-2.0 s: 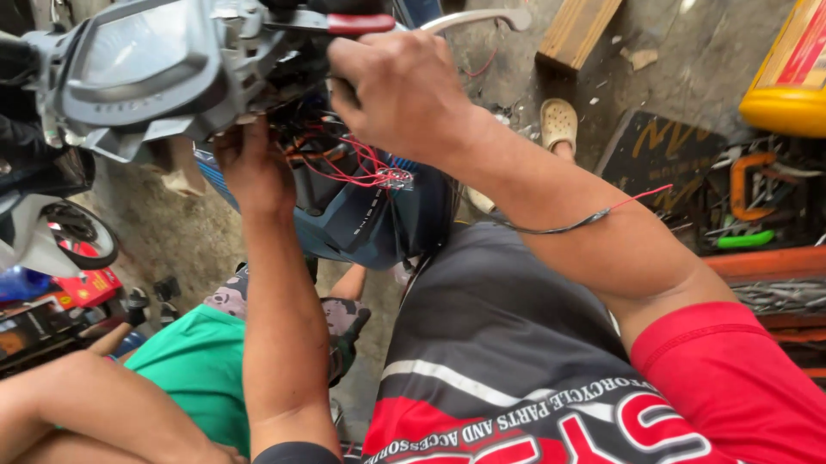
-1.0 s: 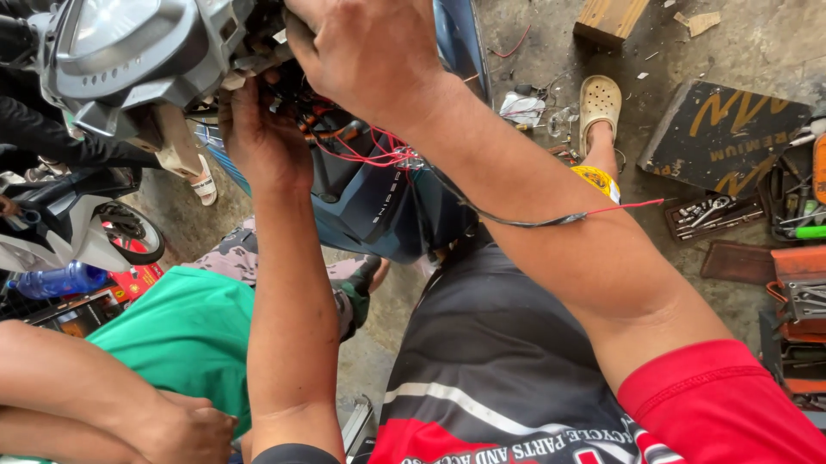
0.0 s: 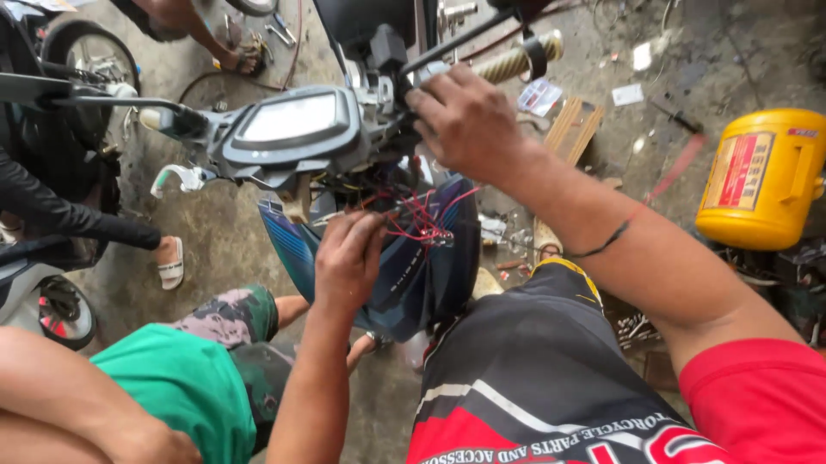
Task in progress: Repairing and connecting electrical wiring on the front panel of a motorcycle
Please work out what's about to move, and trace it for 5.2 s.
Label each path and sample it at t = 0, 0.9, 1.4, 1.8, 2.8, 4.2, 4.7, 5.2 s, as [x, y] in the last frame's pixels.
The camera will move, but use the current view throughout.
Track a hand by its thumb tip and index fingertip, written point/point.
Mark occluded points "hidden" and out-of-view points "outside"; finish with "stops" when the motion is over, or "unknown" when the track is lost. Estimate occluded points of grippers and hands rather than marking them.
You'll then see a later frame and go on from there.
red-handled pliers: hidden hidden [475, 210] [438, 166] [575, 216] [445, 173] [445, 182] [453, 209]
red wire with black sleeve: [622, 229] [434, 198] [435, 154] [422, 166] [430, 190] [430, 177] [435, 195] [424, 196]
left hand: [385, 225]/[381, 214] [412, 199]/[413, 190] [412, 166]/[411, 156] [419, 179]/[417, 169] [408, 182]/[424, 166] [424, 184]/[426, 185] [424, 189]/[426, 191] [427, 202]/[425, 205]
right hand: [413, 118]/[413, 102] [708, 217]/[674, 160] [473, 218]/[468, 217] [438, 180]/[445, 178] [546, 208]/[545, 207] [455, 193]/[457, 191] [460, 200]/[462, 194] [458, 230]/[459, 222]

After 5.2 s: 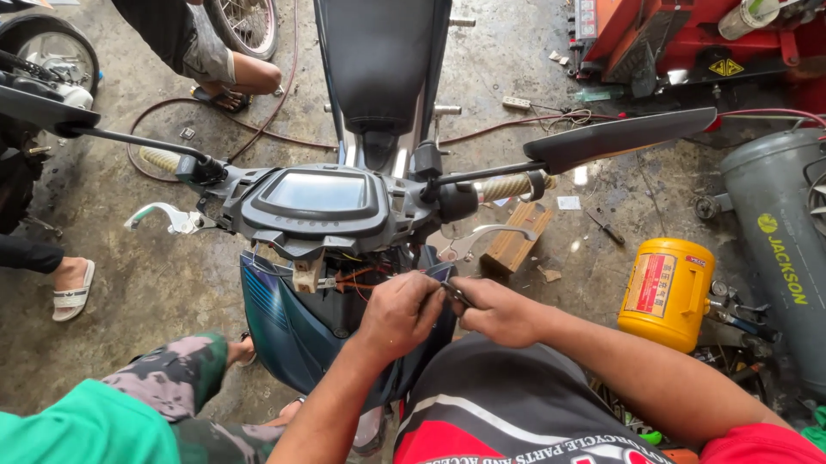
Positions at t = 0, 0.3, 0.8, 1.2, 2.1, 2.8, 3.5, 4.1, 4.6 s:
red-handled pliers: [458, 296] [458, 303] [517, 282] [501, 283] [499, 299] [487, 296] [492, 274] [498, 270] [483, 287]
red wire with black sleeve: [443, 285] [432, 296] [442, 287] [456, 285] stops
left hand: [444, 290]/[440, 293] [448, 303]/[426, 297] [441, 296]/[407, 310] [440, 292]/[438, 286] [445, 290]/[445, 292] [447, 293]/[446, 290] stops
right hand: [461, 317]/[463, 310] [467, 324]/[456, 313] [493, 267]/[501, 274] [478, 287]/[473, 272] [475, 297]/[475, 267] [470, 287]/[471, 281] [469, 284]/[471, 289] [471, 286]/[473, 289] [471, 287]/[471, 277]

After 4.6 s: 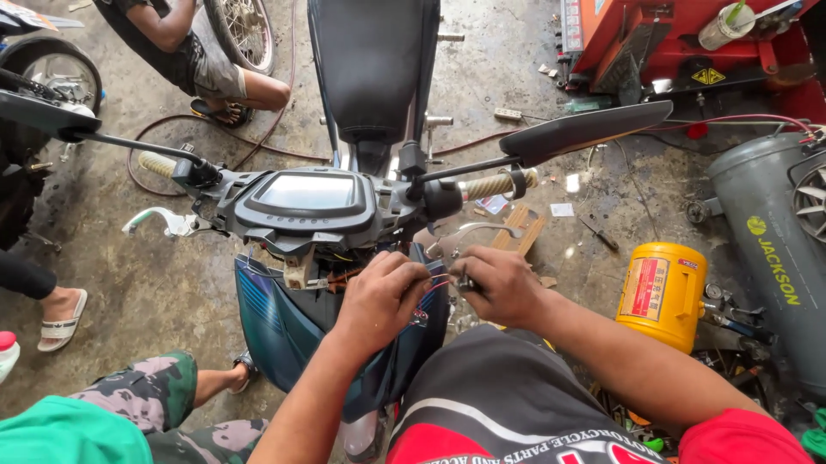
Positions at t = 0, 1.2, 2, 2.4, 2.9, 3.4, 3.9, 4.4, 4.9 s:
red-handled pliers: [466, 280] [471, 276] [468, 268] [467, 279] [461, 291] [459, 291] [456, 269] [445, 287] [445, 276]
right hand: [454, 280]/[454, 271] [445, 273]/[448, 283] [438, 265]/[440, 261] [438, 266]/[438, 267] [429, 281]/[426, 271] [434, 278]/[433, 279] [435, 282]/[439, 283] [440, 284]/[440, 277] [424, 282]/[437, 277]

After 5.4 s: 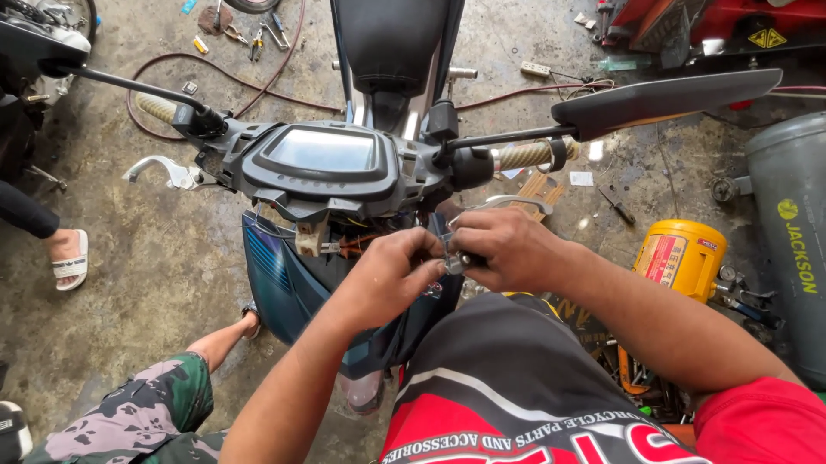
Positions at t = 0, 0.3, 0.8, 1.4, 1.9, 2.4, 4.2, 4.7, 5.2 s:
red-handled pliers: [465, 260] [465, 237] [474, 278] [486, 271] [476, 268] [491, 263] hidden hidden [587, 347]
right hand: [454, 261]/[466, 254] [454, 259]/[460, 263] [459, 263]/[455, 257] [462, 256]/[456, 242] [453, 260]/[455, 257] [464, 261]/[458, 235] [563, 449]/[562, 449] [589, 391]/[586, 397] [637, 390]/[640, 393]

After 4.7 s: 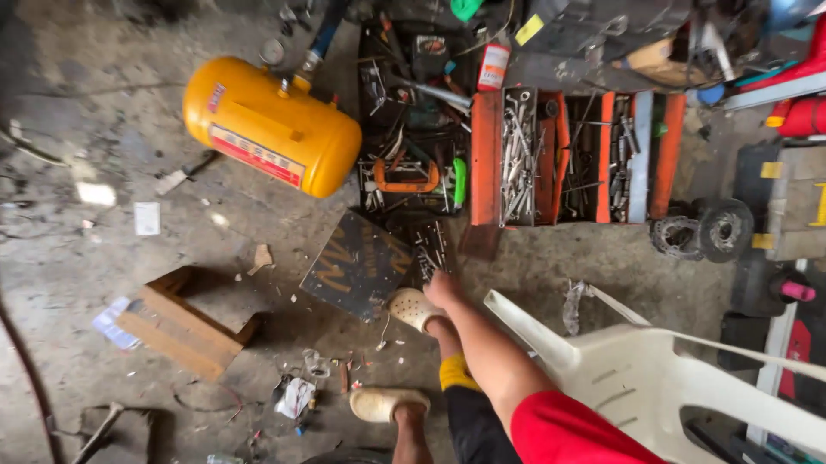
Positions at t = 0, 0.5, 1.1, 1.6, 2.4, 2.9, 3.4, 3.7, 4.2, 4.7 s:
long screwdriver with orange handle: hidden [457, 89] [457, 89] [456, 86] hidden hidden outside outside outside outside
right hand: [425, 284]/[433, 279] [431, 183]/[436, 177] [449, 104]/[458, 79] [451, 98]/[459, 85] [455, 86]/[468, 85] unknown

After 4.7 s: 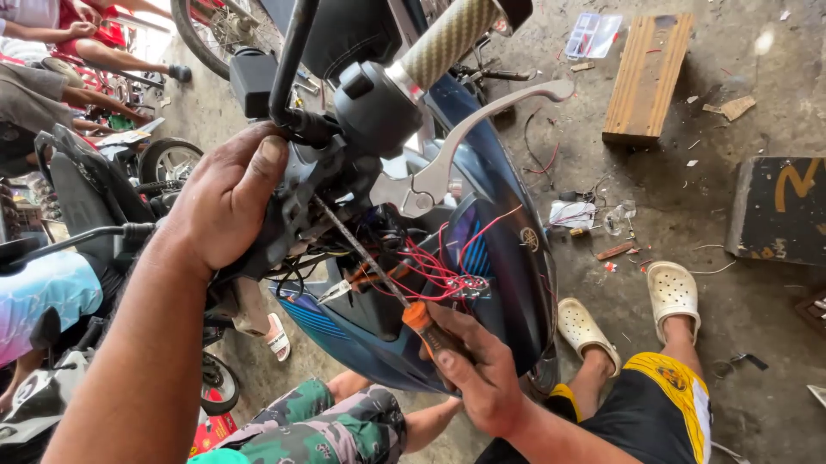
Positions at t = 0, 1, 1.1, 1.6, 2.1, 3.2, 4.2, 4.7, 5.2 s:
long screwdriver with orange handle: [413, 312] [397, 319] [398, 310] [393, 310] [407, 313] [381, 325] [386, 320] [383, 323] [380, 327]
left hand: [280, 140]/[292, 156] [291, 148]/[301, 136] [273, 133]/[284, 112] [453, 409]/[413, 379] [418, 371]/[456, 353] [369, 383]/[417, 379] [378, 369]/[414, 360] [394, 381]/[398, 354] [397, 376]/[403, 371]
right hand: [445, 354]/[434, 307] [410, 354]/[408, 305] [430, 329]/[398, 311] [386, 342]/[389, 347] [406, 351]/[399, 299] [383, 363]/[387, 325] [382, 359]/[398, 329] [376, 362]/[390, 318] [364, 381]/[383, 324]

